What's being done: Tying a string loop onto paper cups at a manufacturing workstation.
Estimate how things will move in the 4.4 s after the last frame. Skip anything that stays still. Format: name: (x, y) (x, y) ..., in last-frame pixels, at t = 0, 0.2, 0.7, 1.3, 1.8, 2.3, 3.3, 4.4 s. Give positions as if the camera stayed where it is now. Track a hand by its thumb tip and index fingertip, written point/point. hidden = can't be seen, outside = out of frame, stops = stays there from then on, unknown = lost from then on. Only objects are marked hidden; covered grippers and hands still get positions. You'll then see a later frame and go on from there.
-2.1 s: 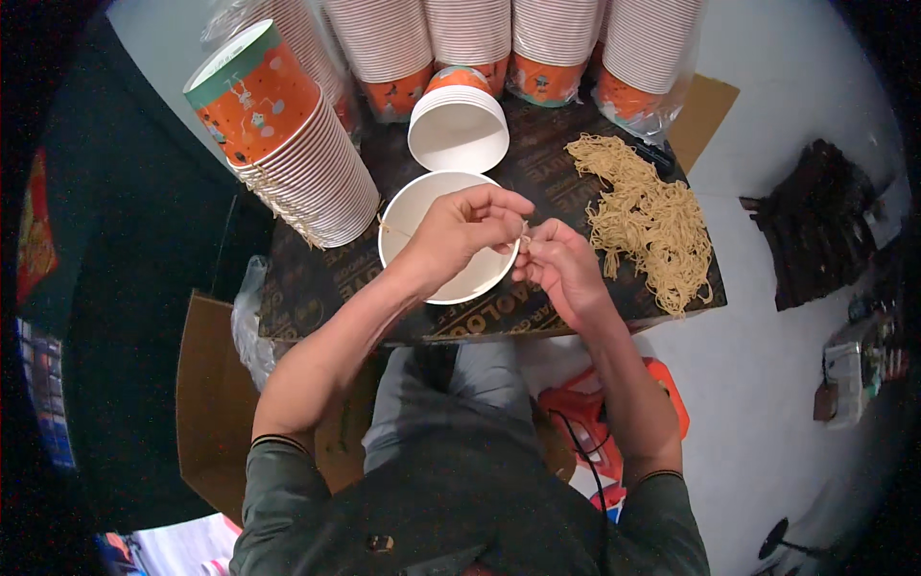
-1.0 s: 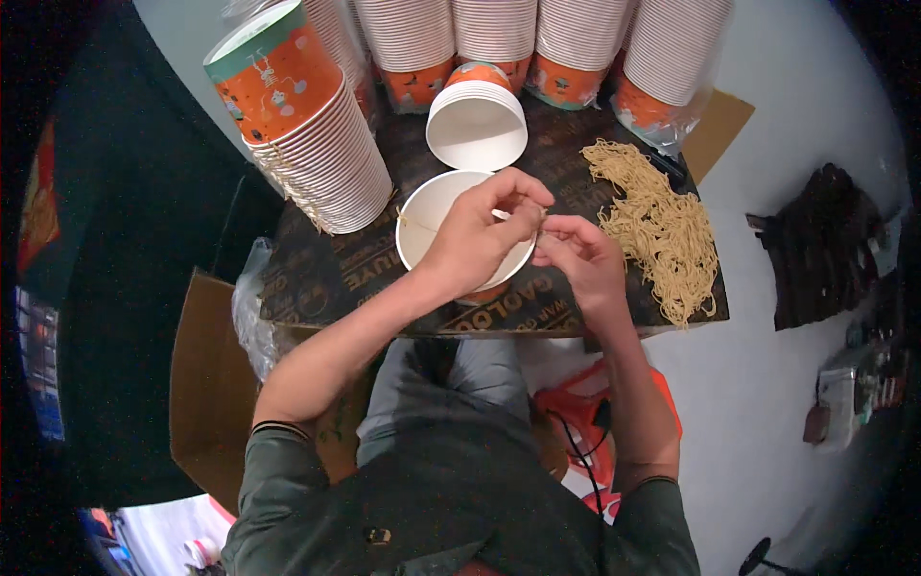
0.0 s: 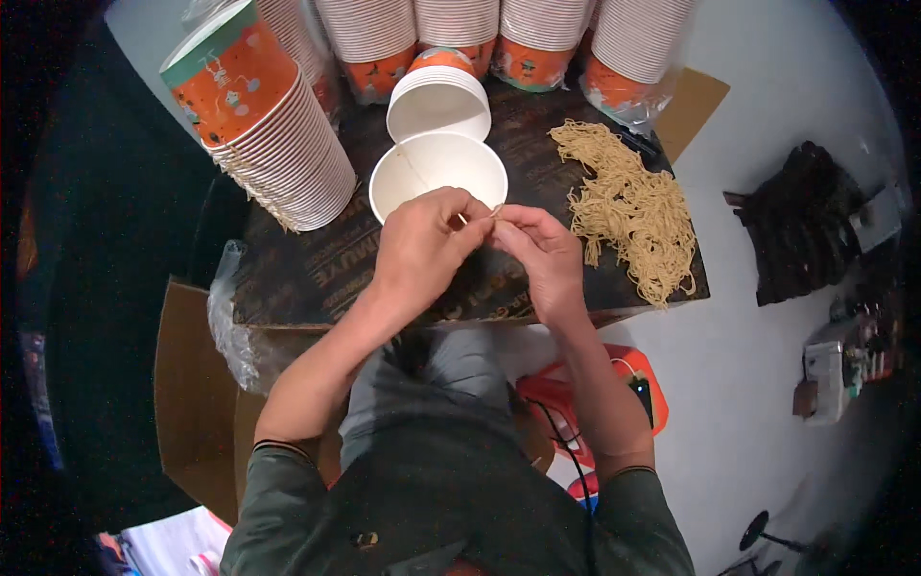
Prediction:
piece of tan string: (468, 217) (459, 216) (429, 182) (413, 197) (419, 185) (414, 185) (416, 180) (416, 177)
left hand: (483, 226)/(478, 225) (478, 218)/(475, 223) (481, 213)/(476, 220) (491, 227)/(482, 227) (481, 223)/(475, 226) (477, 229)/(469, 224) (463, 232)/(463, 223) (462, 246)/(458, 223)

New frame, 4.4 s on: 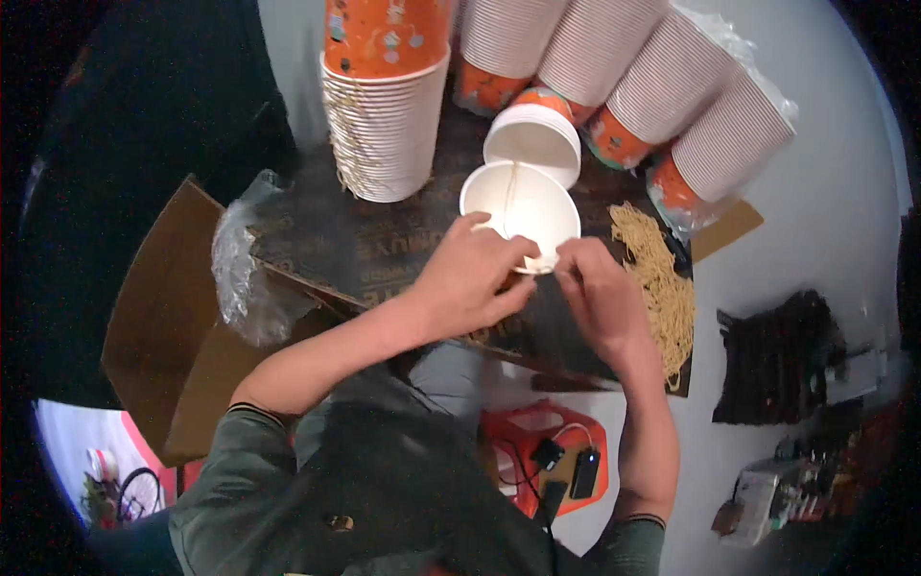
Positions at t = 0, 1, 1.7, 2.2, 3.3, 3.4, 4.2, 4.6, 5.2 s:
orange printed paper cup: (520, 216) (420, 251) outside (387, 15) (395, 17) stops
orange printed paper cup: hidden hidden hidden hidden hidden hidden (560, 185) (554, 205) (519, 243)
left hand: (523, 282)/(528, 262) (390, 177)/(398, 172) outside outside (513, 161)/(520, 139) (519, 155)/(522, 139) (514, 148)/(516, 128) (502, 130)/(504, 115) (448, 188)/(459, 179)
right hand: (568, 274)/(568, 263) (491, 340)/(512, 226) outside outside (580, 160)/(583, 152) (576, 164)/(580, 155) (570, 166)/(574, 159) (579, 179)/(585, 165) (591, 244)/(583, 254)

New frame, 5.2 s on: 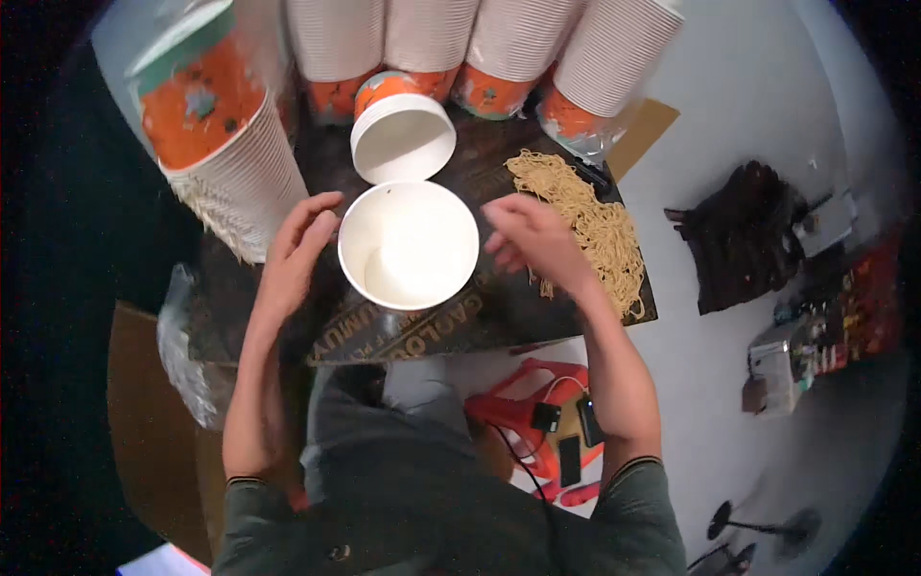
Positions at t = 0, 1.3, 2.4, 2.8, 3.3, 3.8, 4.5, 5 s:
orange printed paper cup: (409, 248) (409, 248) (409, 248) (409, 248) (409, 248) (409, 248) (409, 248) (370, 255)
piece of tan string: hidden (607, 197) (514, 329) (468, 357) (519, 329) (521, 331) (522, 330) (532, 318)
left hand: (327, 216)/(338, 200) (435, 404)/(439, 395) (460, 355)/(470, 353) (436, 353)/(443, 351) (437, 356)/(443, 350) (431, 359)/(436, 353) (412, 345)/(411, 341) (417, 307)/(419, 282)
right hand: (497, 211)/(493, 222) (630, 170)/(623, 177) (487, 371)/(484, 356) (484, 366)/(481, 348) (448, 362)/(447, 341) (445, 359)/(445, 353) (458, 347)/(455, 350) (460, 306)/(463, 299)

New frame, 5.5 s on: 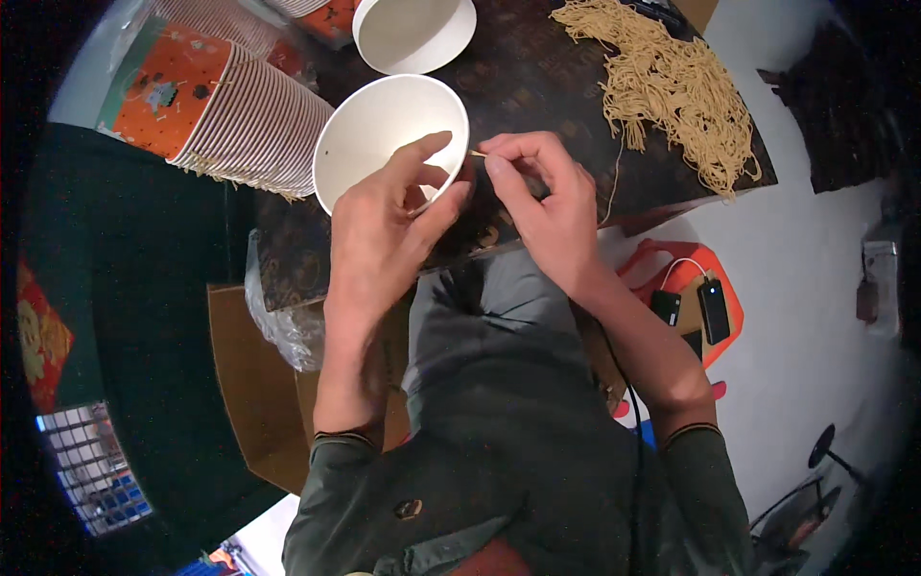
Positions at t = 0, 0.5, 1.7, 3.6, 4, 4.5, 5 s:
orange printed paper cup: (391, 150) (393, 151) (390, 151) (388, 152) (389, 151) (401, 157) (439, 146)
piece of tan string: (612, 199) (612, 199) (618, 172) (613, 200) (613, 199) (604, 204) (482, 155)
left hand: (461, 191)/(443, 142) (460, 193)/(444, 144) (481, 190)/(476, 184) (454, 184)/(445, 140) (458, 180)/(446, 144) (456, 157)/(453, 160) (447, 130)/(448, 132)
right hand: (495, 161)/(498, 153) (483, 162)/(490, 155) (505, 189)/(511, 174) (481, 150)/(486, 149) (476, 151)/(481, 149) (479, 158)/(483, 154) (508, 159)/(505, 151)

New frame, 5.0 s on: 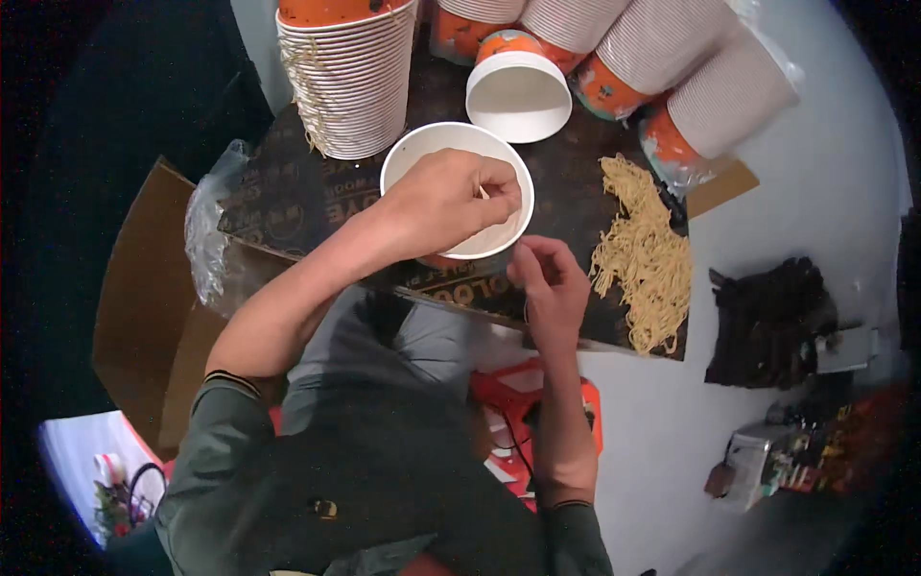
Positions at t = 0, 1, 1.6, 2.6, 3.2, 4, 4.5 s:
piece of tan string: (509, 235) (558, 222) (542, 225) (539, 238) (546, 239) (551, 241) (539, 240)
left hand: (509, 205)/(503, 204) (546, 223)/(538, 230) (538, 238)/(532, 247) (535, 233)/(535, 224) (528, 230)/(527, 232) (544, 235)/(535, 245) (539, 227)/(539, 231)
right hand: (520, 248)/(520, 241) (571, 218)/(570, 203) (558, 199)/(555, 185) (549, 233)/(544, 225) (589, 224)/(582, 210) (575, 229)/(577, 216) (545, 248)/(560, 245)

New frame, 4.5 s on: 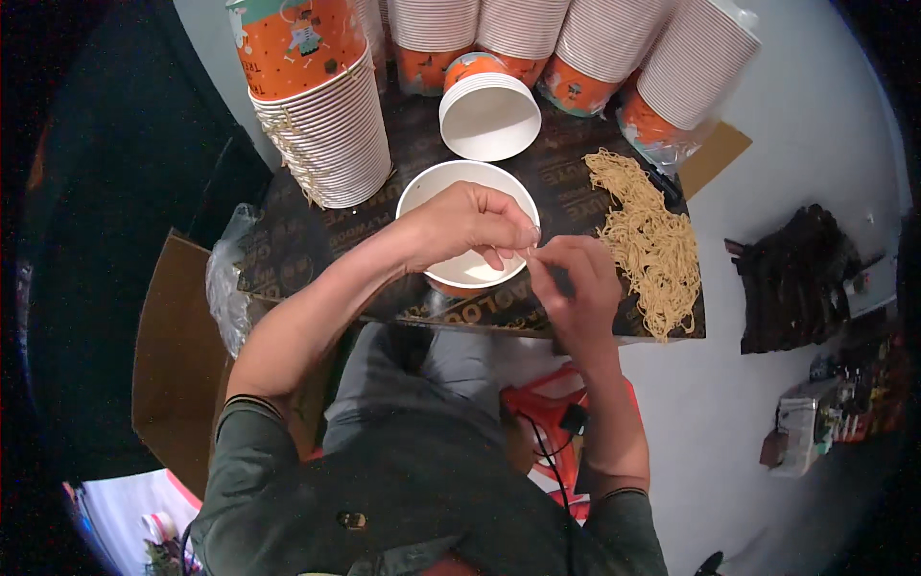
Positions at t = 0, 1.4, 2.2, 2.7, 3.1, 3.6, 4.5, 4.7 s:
left hand: (525, 238)/(528, 242) (529, 246)/(540, 234) (528, 241)/(533, 226) (527, 237)/(533, 219) (515, 207)/(522, 194) (504, 187)/(509, 178) (516, 243)/(519, 228) (514, 245)/(511, 236)
right hand: (536, 257)/(548, 252) (525, 248)/(513, 240) (536, 243)/(525, 245) (530, 248)/(523, 253) (524, 253)/(521, 257) (536, 257)/(533, 258) (532, 250)/(535, 248) (530, 250)/(534, 248)

